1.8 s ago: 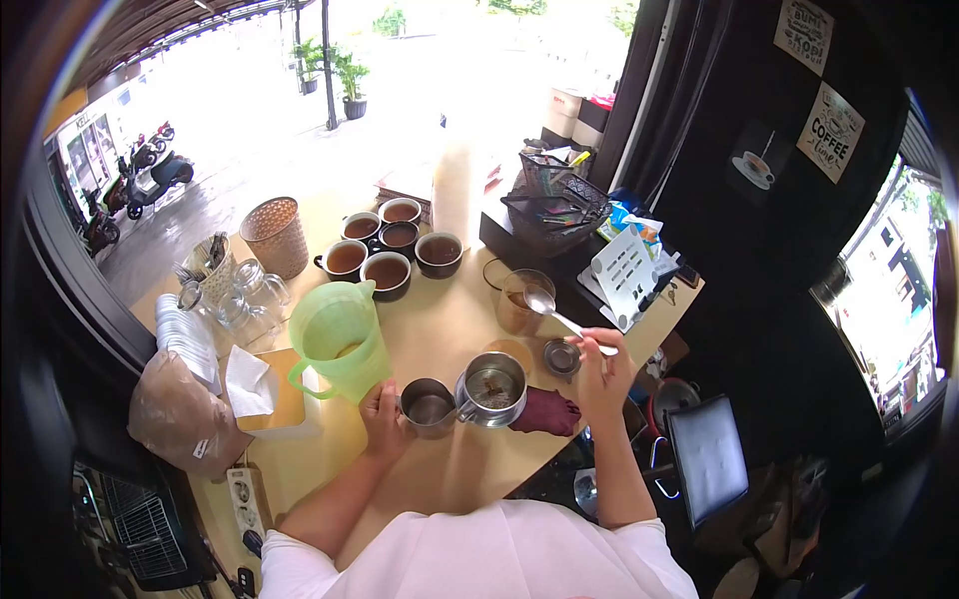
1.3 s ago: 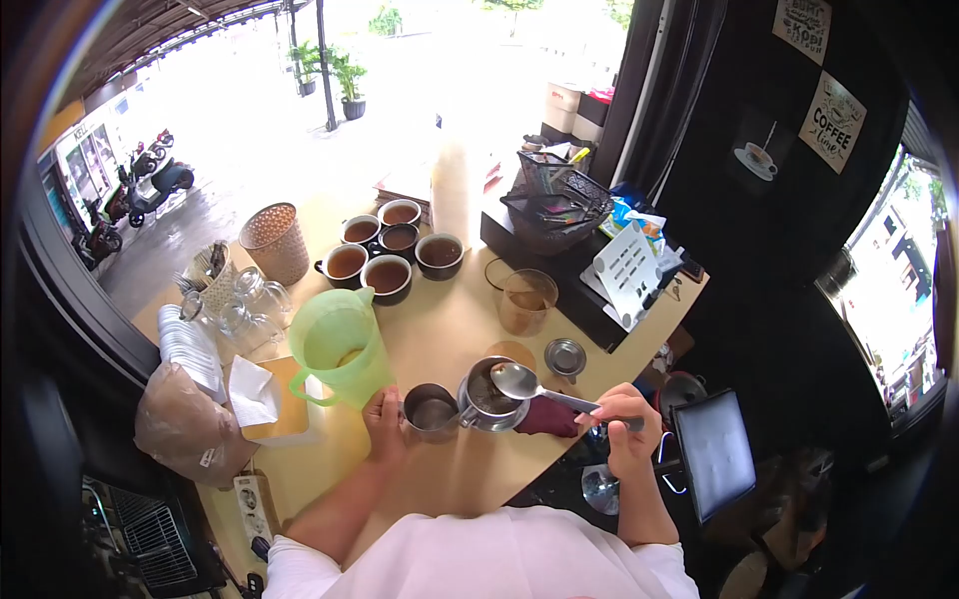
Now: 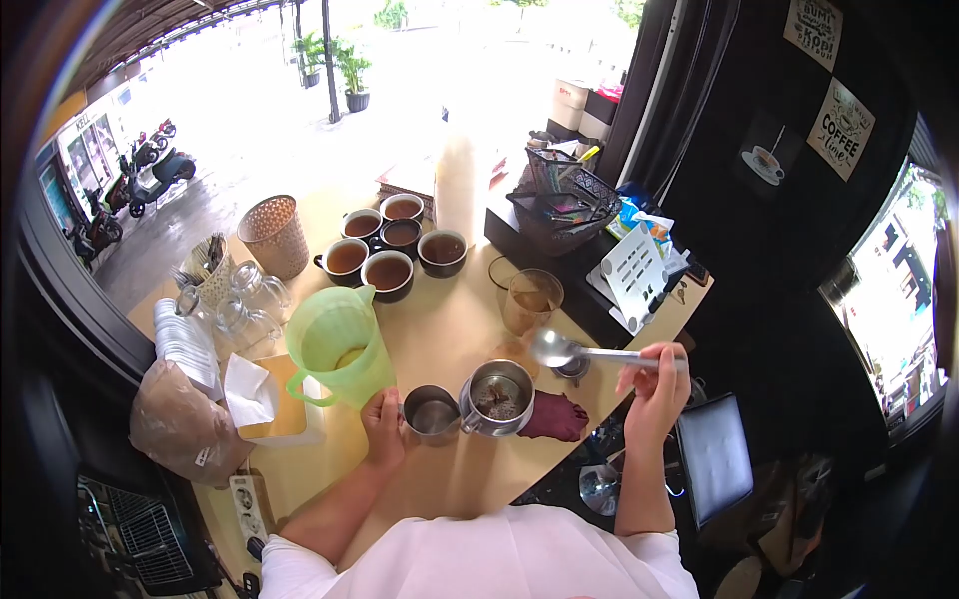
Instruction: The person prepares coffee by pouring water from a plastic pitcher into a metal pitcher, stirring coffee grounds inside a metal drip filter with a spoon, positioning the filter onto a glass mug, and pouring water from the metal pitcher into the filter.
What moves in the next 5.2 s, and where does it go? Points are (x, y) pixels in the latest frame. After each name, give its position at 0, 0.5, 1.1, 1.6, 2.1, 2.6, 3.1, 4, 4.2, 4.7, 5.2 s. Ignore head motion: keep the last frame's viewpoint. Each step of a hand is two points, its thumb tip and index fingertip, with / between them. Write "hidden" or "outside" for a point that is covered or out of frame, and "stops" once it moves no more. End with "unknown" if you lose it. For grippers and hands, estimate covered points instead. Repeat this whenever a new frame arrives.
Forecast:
metal spoon: (593, 353) (555, 305) (552, 303) (556, 310) (558, 307) (556, 305) (569, 415) (557, 413) stops
small metal pitcher: (430, 415) (431, 414) (430, 415) (431, 414) (430, 415) (432, 415) (432, 415) (433, 417) (431, 420) (426, 423) (411, 431)
left hand: (391, 391)/(397, 411) (392, 390)/(394, 413) (392, 391)/(395, 414) (392, 392)/(393, 415) (392, 392)/(394, 414) (394, 390)/(395, 415) (393, 390)/(397, 411) (399, 391)/(399, 414) (396, 391)/(393, 416) (390, 392)/(386, 416) (367, 399)/(366, 427)
right hand: (668, 354)/(648, 354) (581, 295)/(581, 308) (570, 296)/(574, 306) (577, 315)/(579, 314) (578, 310)/(580, 310) (578, 311)/(578, 312) (633, 433)/(615, 425) (607, 413)/(580, 411) (599, 412)/(577, 411) stops

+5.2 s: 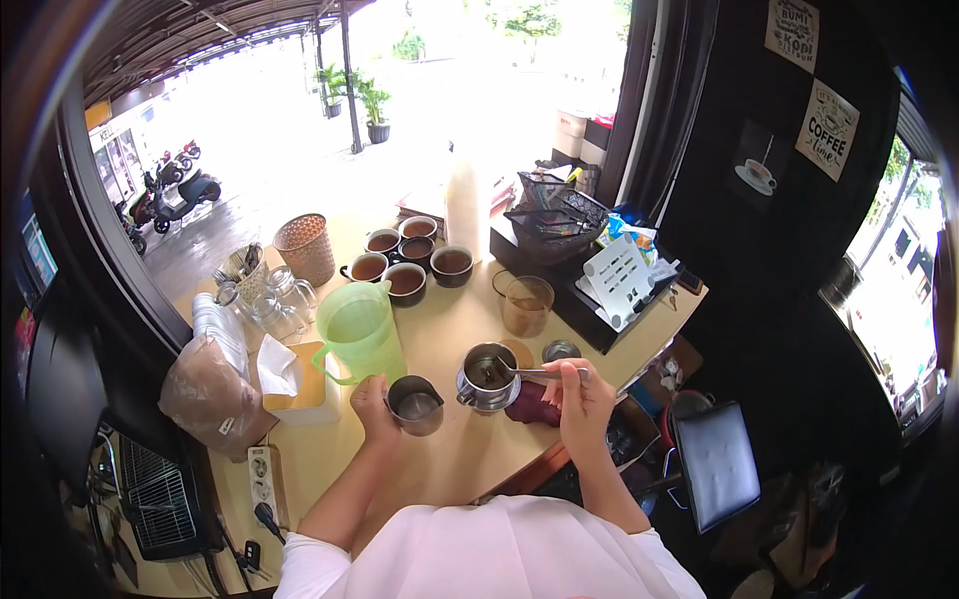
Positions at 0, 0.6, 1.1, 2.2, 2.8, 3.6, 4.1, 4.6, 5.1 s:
metal spoon: (533, 373) (524, 378) (525, 381) (507, 363) stops
small metal pitcher: (415, 404) (413, 372) (445, 342) (444, 335) (450, 337) stops
left hand: (379, 375)/(377, 398) (369, 326)/(368, 363) (426, 292)/(407, 322) (430, 287)/(410, 311) (440, 290)/(418, 313) (439, 288)/(419, 314) (440, 290)/(418, 314) (443, 289)/(420, 314) (447, 293)/(421, 316)
right hand: (563, 367)/(549, 370) (556, 387)/(549, 386) (557, 388)/(550, 389) (525, 389)/(521, 377) stops

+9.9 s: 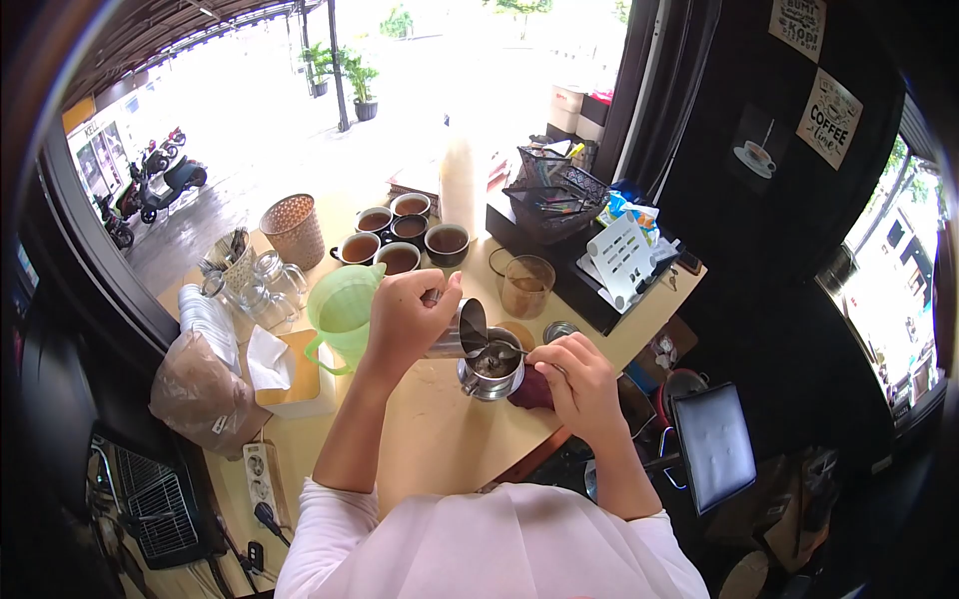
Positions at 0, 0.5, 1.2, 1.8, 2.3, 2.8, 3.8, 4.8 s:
metal spoon: (518, 352) (518, 354) (511, 355) (517, 355) (519, 353) (519, 355) (528, 360) (539, 360)
small metal pitcher: (460, 329) (461, 331) (455, 329) (441, 346) (435, 373) (438, 392) (441, 392) (449, 401)
left hand: (454, 281)/(425, 306) (456, 282)/(425, 307) (447, 282)/(421, 307) (408, 299)/(395, 336) (405, 328)/(396, 355) (413, 352)/(404, 372) (413, 354)/(418, 357) (508, 390)/(473, 315)
right hand: (536, 366)/(535, 359) (536, 368)/(535, 362) (536, 371)/(533, 364) (540, 368)/(538, 362) (542, 368)/(541, 362) (542, 371)/(541, 364) (555, 374)/(552, 368) (559, 366)/(559, 357)

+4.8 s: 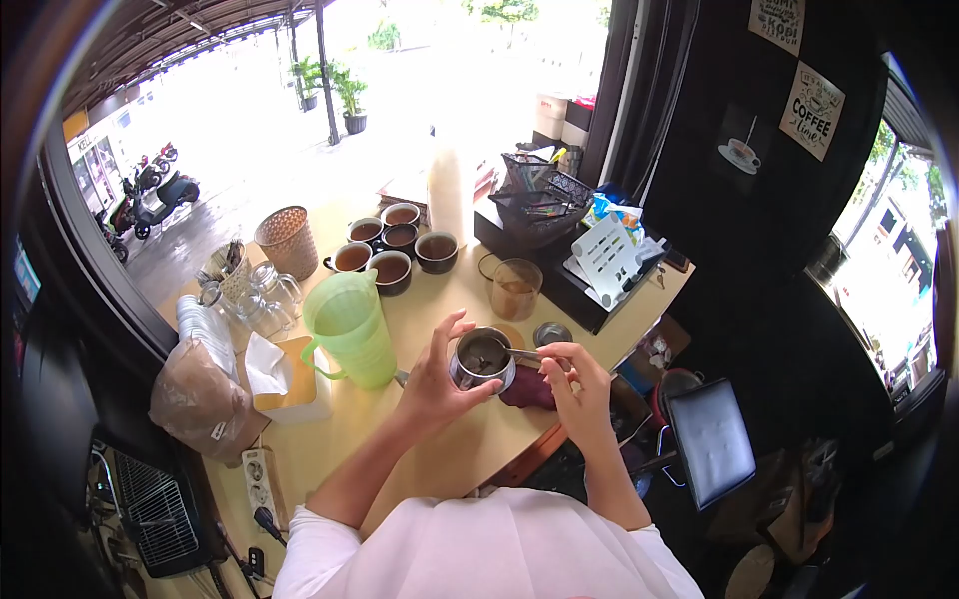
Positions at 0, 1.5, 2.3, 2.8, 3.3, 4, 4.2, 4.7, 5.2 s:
metal spoon: (526, 355) (519, 354) (547, 330) (607, 308) (600, 311) (601, 316) (595, 333) stops
metal drip coffee filter: (482, 361) (484, 356) (509, 331) (572, 313) (569, 318) (560, 324) stops
left hand: (498, 386)/(461, 314) (502, 379)/(468, 306) (526, 354)/(493, 285) (586, 328)/(561, 277) (578, 330)/(557, 288) (585, 337)/(559, 289) (590, 332)/(568, 284) (548, 315)/(544, 292) (355, 340)/(334, 320)
right hand: (546, 360)/(545, 351) (551, 366)/(540, 357) (579, 340)/(565, 334) (625, 315)/(615, 309) (613, 320)/(606, 314) (609, 332)/(610, 313) (607, 337)/(610, 315) (615, 329)/(625, 310) (489, 389)/(498, 332)

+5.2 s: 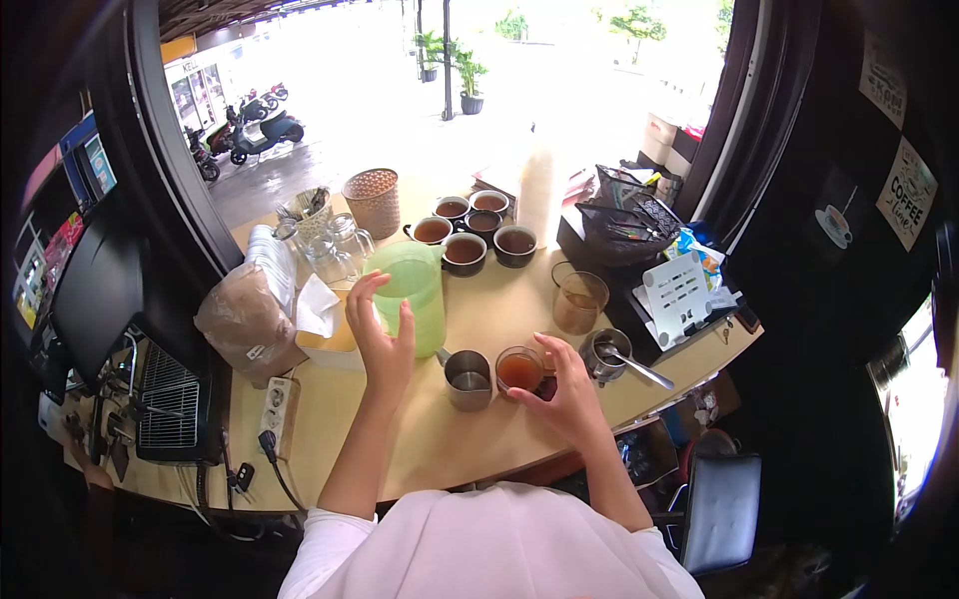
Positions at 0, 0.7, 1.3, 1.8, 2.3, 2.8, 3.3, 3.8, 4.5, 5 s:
clear glass of coffee: (520, 373) (516, 365) (510, 331) (478, 298) (434, 260) (400, 247) (396, 245) (401, 244) (409, 246) (391, 241)
left hand: (403, 306)/(388, 283) (363, 287)/(369, 290) (355, 285)/(361, 301) (353, 289)/(359, 308) (350, 295)/(359, 303) (351, 318)/(349, 307) (357, 326)/(352, 310) (357, 326)/(351, 311) (358, 327)/(350, 310) (353, 319)/(354, 315)
right hand: (517, 391)/(543, 339) (497, 385)/(517, 337) (495, 356)/(510, 305) (469, 319)/(475, 273) (433, 286)/(423, 248) (399, 266)/(393, 231) (398, 260)/(389, 225) (409, 260)/(393, 226) (420, 264)/(397, 230) (397, 268)/(392, 238)

